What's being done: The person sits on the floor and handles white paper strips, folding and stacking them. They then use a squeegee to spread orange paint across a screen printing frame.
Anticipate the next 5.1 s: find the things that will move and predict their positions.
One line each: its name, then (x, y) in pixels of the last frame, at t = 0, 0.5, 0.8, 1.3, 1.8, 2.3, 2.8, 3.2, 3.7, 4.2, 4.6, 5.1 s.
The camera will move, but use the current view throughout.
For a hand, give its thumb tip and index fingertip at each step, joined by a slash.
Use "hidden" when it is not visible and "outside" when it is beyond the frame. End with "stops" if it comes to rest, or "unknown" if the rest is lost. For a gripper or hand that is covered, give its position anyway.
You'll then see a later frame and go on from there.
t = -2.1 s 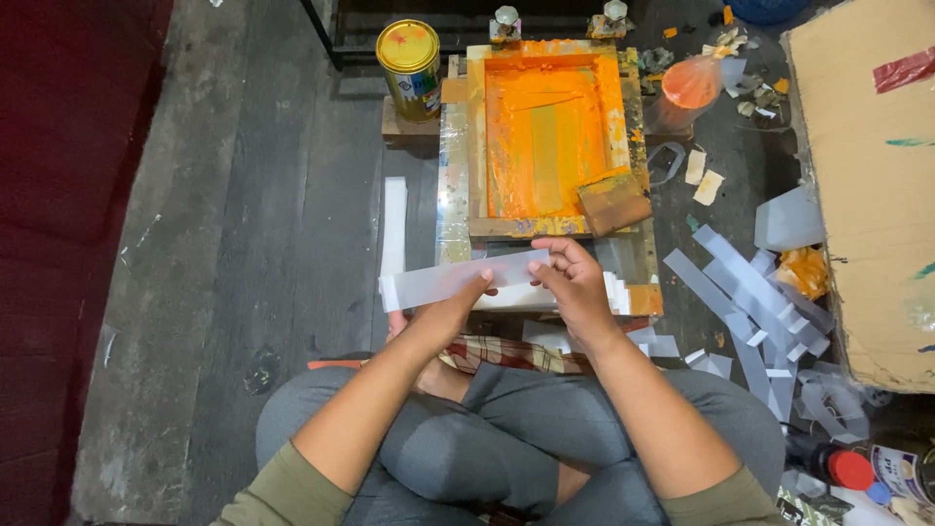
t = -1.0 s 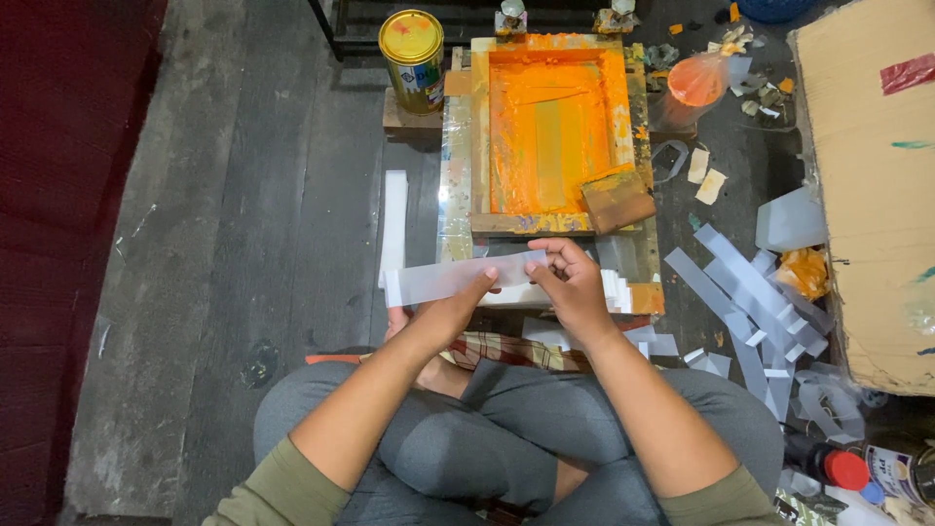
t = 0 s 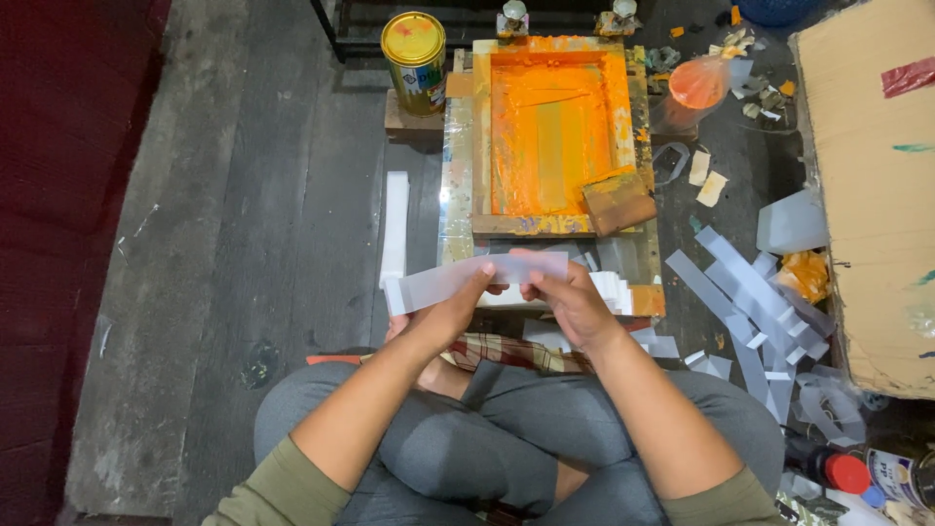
translucent white strip: (476, 273) (487, 273) (492, 264) (524, 243) (540, 246) (531, 278) (542, 268) (546, 197) (573, 193) (573, 193) hidden hidden
wooden screen printing frame with orange paint: (554, 136) (554, 136) (554, 136) (554, 136) (554, 136) (554, 136) (566, 100) (575, 92) (575, 94) (572, 101) (558, 140) (556, 138)
wooden squeegee: (619, 202) (619, 202) (619, 202) (619, 202) (619, 202) (613, 204) (653, 122) (669, 113) (669, 111) (660, 129) (623, 200) (612, 217)
left hand: (501, 265)/(509, 290) (499, 275)/(510, 301) (492, 269)/(501, 289) (448, 247)/(446, 233) (515, 324)/(530, 298) (509, 343)/(520, 322) (525, 309)/(536, 274) (537, 235)/(519, 215) (573, 264)/(557, 226) (569, 282)/(561, 232) (473, 271)/(472, 239) (506, 267)/(494, 227)
right hand: (533, 275)/(520, 261) (531, 269)/(520, 274) (549, 259)/(539, 248) (578, 239)/(574, 242) (557, 192)/(550, 180) (587, 242)/(580, 184) (609, 173)/(642, 120) (616, 165)/(653, 111) (617, 165)/(650, 113) (612, 183)/(639, 133) (593, 241)/(591, 186) (611, 227)/(598, 204)

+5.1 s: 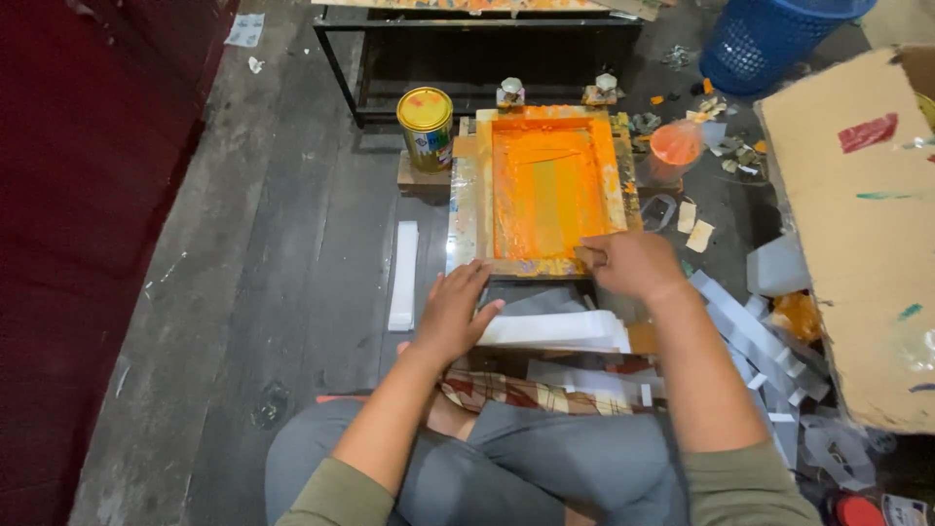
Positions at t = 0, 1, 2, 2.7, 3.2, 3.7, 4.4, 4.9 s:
wooden squeegee: (599, 257) (547, 257) (535, 191) (537, 261) (545, 230) (536, 192) (535, 261) (533, 257)
left hand: (502, 302)/(491, 267) (494, 307)/(488, 271) (500, 291)/(491, 259) (491, 319)/(484, 276) (493, 301)/(485, 266) (498, 297)/(489, 260) (486, 332)/(473, 285) (494, 309)/(478, 266)
right hand: (598, 266)/(586, 246) (552, 275)/(538, 239) (542, 199)/(533, 195) (547, 286)/(533, 243) (552, 232)/(532, 230) (536, 199)/(530, 176) (540, 288)/(532, 244) (542, 270)/(528, 258)

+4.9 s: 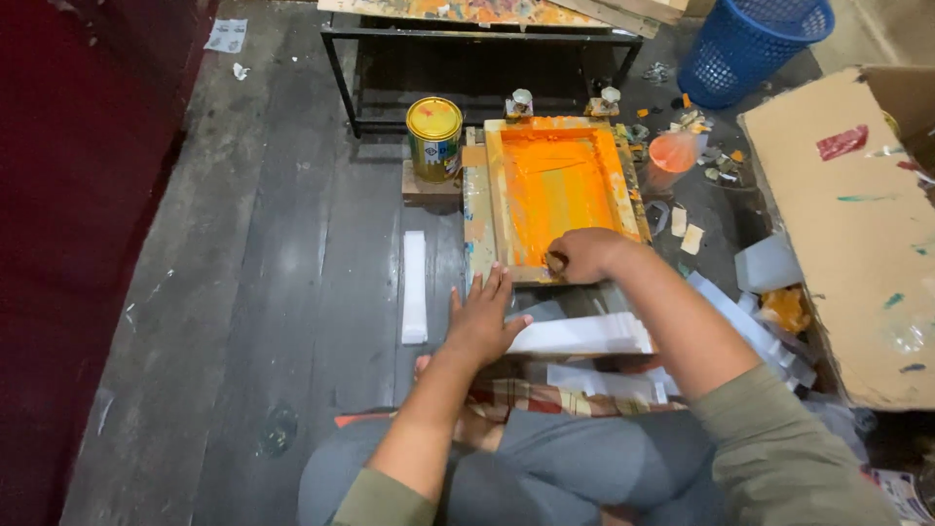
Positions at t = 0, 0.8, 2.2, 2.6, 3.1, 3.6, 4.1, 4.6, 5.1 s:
wooden squeegee: (561, 263) (555, 240) (547, 211) (557, 265) (558, 261) (541, 208) (553, 269) (557, 268) (540, 193)
right hand: (574, 275)/(554, 264) (562, 252)/(555, 245) (551, 232)/(543, 196) (564, 292)/(550, 257) (574, 275)/(556, 264) (542, 211)/(537, 195) (559, 296)/(547, 248) (575, 283)/(544, 255) (545, 200)/(537, 195)

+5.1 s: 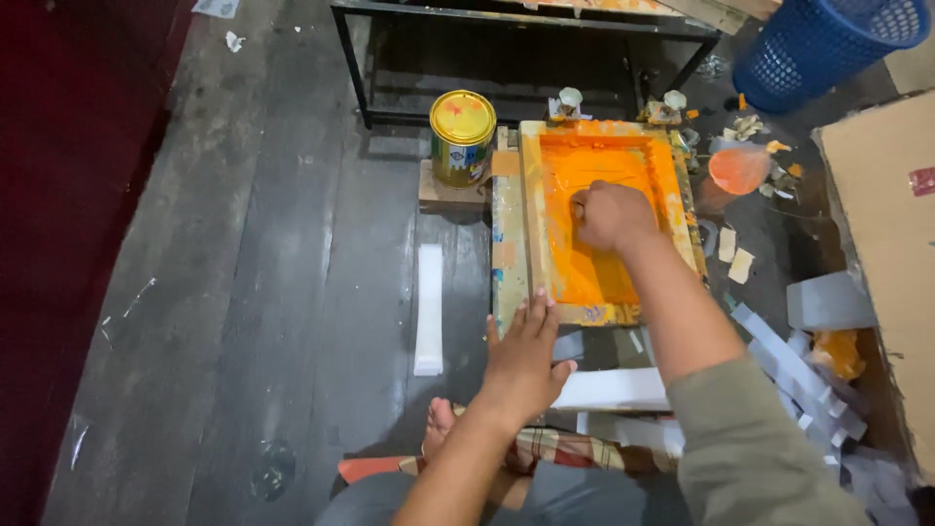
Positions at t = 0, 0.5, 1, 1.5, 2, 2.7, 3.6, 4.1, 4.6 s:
wooden squeegee: (583, 213) (595, 304) (601, 326) (587, 232) (598, 303) (615, 275) (700, 341) (695, 302) (700, 307)
left hand: (571, 361)/(554, 306) (562, 375)/(552, 313) (563, 380)/(550, 321) (568, 359)/(552, 304) (561, 373)/(552, 315) (574, 365)/(550, 320) (569, 376)/(544, 328) (567, 363)/(538, 313) (530, 354)/(528, 337)
right hand: (590, 222)/(579, 214) (597, 320)/(589, 313) (609, 350)/(591, 297) (595, 251)/(580, 241) (605, 321)/(584, 293) (635, 298)/(598, 259) (700, 356)/(678, 313) (654, 339)/(656, 286) (652, 331)/(676, 280)

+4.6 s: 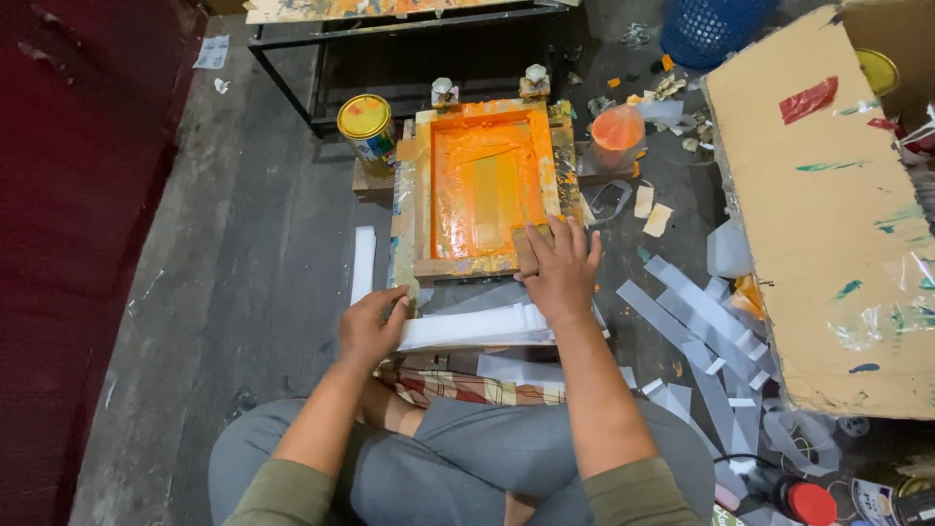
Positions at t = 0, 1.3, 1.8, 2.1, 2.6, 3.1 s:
translucent white strip: hidden (473, 266) (451, 314) (443, 313) (472, 312) (478, 310)
wooden squeegee: (542, 248) (546, 220) (542, 253) (534, 253) stops
left hand: (404, 301)/(405, 288) (468, 286)/(468, 287) (384, 323)/(397, 320) (378, 317)/(382, 311) (422, 318)/(425, 305) (428, 314)/(427, 295)
right hand: (519, 277)/(529, 228) (519, 252)/(560, 203) (520, 281)/(528, 225) (503, 312)/(505, 241) (428, 312)/(421, 293) (436, 298)/(430, 291)

